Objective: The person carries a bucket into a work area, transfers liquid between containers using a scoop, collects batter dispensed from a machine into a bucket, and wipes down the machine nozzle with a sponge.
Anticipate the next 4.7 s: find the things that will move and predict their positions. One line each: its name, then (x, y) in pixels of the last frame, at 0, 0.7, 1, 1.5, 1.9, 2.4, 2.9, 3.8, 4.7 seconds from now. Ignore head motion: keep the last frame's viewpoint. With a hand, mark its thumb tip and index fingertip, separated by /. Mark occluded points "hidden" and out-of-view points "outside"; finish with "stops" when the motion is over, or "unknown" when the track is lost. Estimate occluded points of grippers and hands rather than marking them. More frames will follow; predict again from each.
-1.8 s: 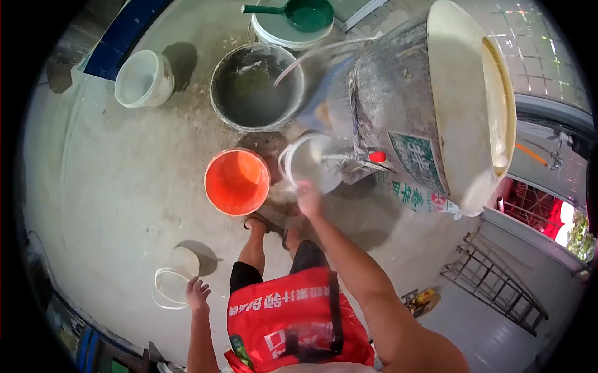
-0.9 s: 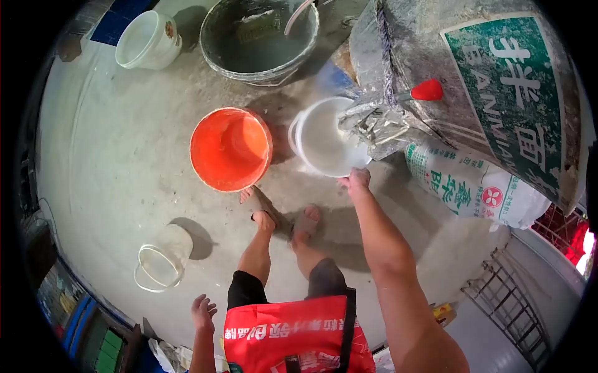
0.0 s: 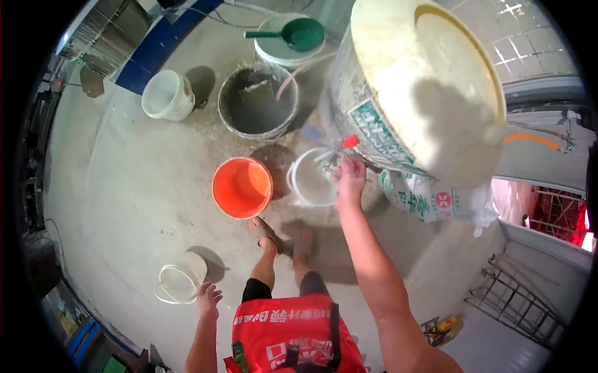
metal lever with red knob: (335, 151) (344, 146) (320, 160) (304, 188) (301, 192) stops
left hand: (212, 288)/(212, 283) (342, 142)/(354, 148) (325, 162)/(337, 165) (209, 267)/(211, 267) (206, 303)/(208, 303) (215, 308)/(217, 307) (222, 315)/(224, 313) (220, 309)/(222, 308) (213, 303)/(215, 301)
right hand: (345, 161)/(350, 157) (366, 150)/(359, 147) (328, 161)/(328, 159) (289, 215)/(297, 208) (277, 223)/(288, 214) (277, 217)/(287, 214) (276, 215)/(283, 217) (277, 219)/(282, 216) (275, 219)/(279, 213)

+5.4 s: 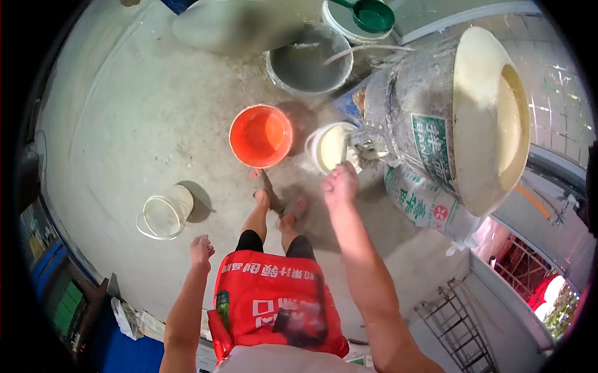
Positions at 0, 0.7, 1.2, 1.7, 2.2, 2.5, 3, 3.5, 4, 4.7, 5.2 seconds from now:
orange plastic bucket: (261, 136) (261, 136) (260, 135) (226, 114) (198, 89) stops
metal lever with red knob: (345, 151) (360, 138) (376, 142) stops
yellow slotted scraper: (306, 53) (306, 53) (306, 53) (306, 53) (300, 54) (303, 34) (327, 141) (343, 158) (329, 143) (344, 156) (330, 170)
left hand: (206, 238)/(208, 237) (202, 232)/(203, 231) (229, 153)/(224, 154) (204, 128)/(208, 130) (190, 109)/(196, 113) (189, 132)/(193, 135) (165, 186)/(165, 185) (179, 186)/(176, 180) (170, 175)/(168, 170) (178, 168)/(177, 164) (185, 174)/(183, 168)
right hand: (338, 164)/(341, 160) (386, 125)/(390, 130) (320, 160)/(327, 151) (293, 60)/(294, 63) (300, 60)/(303, 58) (300, 46)/(302, 44) (331, 150)/(329, 147) (348, 163)/(346, 162) (339, 148)/(337, 145) (351, 162)/(351, 160) (339, 172)/(338, 169)

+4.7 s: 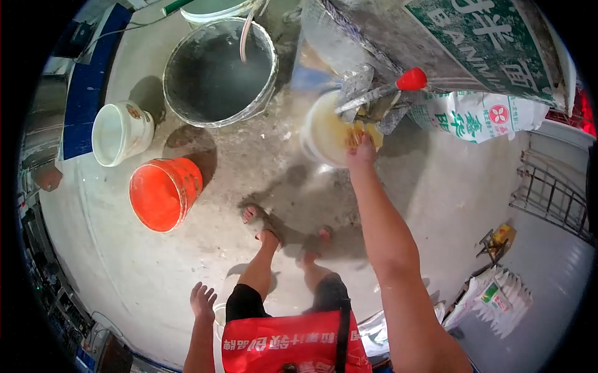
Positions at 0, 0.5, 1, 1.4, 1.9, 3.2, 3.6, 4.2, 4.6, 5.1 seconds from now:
white plastic bucket: (335, 131) (335, 131) (335, 131) (335, 131) (335, 131) (346, 140) (370, 172) (434, 230) stops
yellow slotted scraper: (353, 133) (346, 165) (329, 185) (216, 98) hidden hidden hidden hidden hidden (219, 68)
left hand: (203, 289)/(200, 282) (212, 291)/(208, 284) (215, 298)/(210, 290) (228, 298)/(220, 284) (298, 150)/(290, 152) (204, 252)/(201, 250) (249, 279)/(236, 271) (329, 272)/(308, 263) (304, 294)/(280, 285) (296, 307)/(282, 292)
right hand: (366, 134)/(363, 131) (363, 160)/(359, 158) (358, 188)/(354, 186) (279, 150)/(289, 141) (372, 225)/(378, 217) (382, 145)/(382, 148) (412, 185)/(411, 187) (463, 236)/(462, 241) (460, 242)/(460, 244) (412, 227)/(409, 221)

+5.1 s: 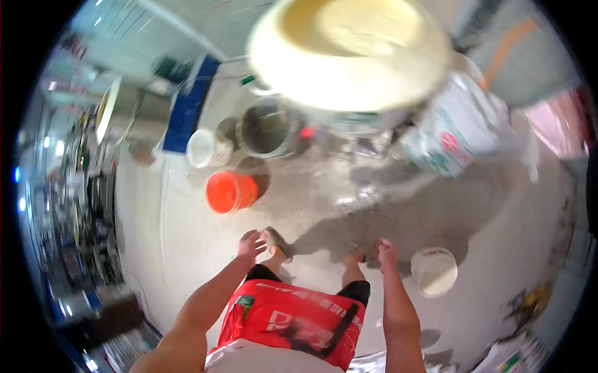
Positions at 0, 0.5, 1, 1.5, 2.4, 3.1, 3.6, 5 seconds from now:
orange plastic bucket: (231, 191) (231, 191) (242, 198) (336, 177) (342, 172) stops
metal lever with red knob: (320, 135) (320, 135) (320, 135) (320, 135) (320, 135) (310, 173) (306, 189) (306, 189)
left hand: (257, 234)/(258, 230) (200, 256)/(203, 256) (208, 282)/(210, 283) (212, 256)/(214, 257) (214, 259)/(215, 259) (206, 267)/(208, 264) (197, 290)/(199, 285) (197, 279)/(199, 275)
right hand: (381, 244)/(381, 240) (249, 208)/(254, 205) (250, 204)/(254, 206) (328, 193)/(330, 191) (337, 194)/(336, 195) (290, 197)/(292, 194) (340, 262)/(343, 257) (351, 325)/(352, 321)

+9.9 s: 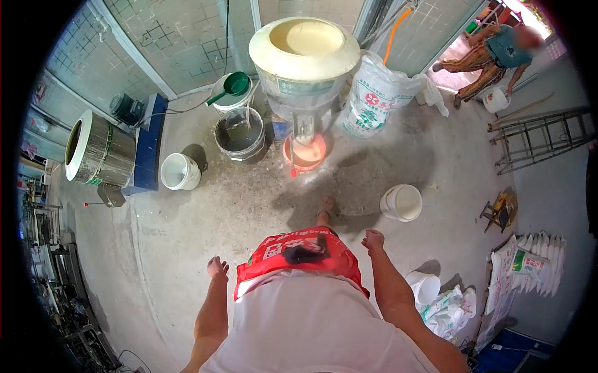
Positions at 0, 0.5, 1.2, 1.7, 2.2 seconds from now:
right hand: (367, 232)/(366, 230) (366, 233)/(365, 230) (364, 234)/(363, 231) (363, 232)/(362, 230) (350, 210)/(350, 211)

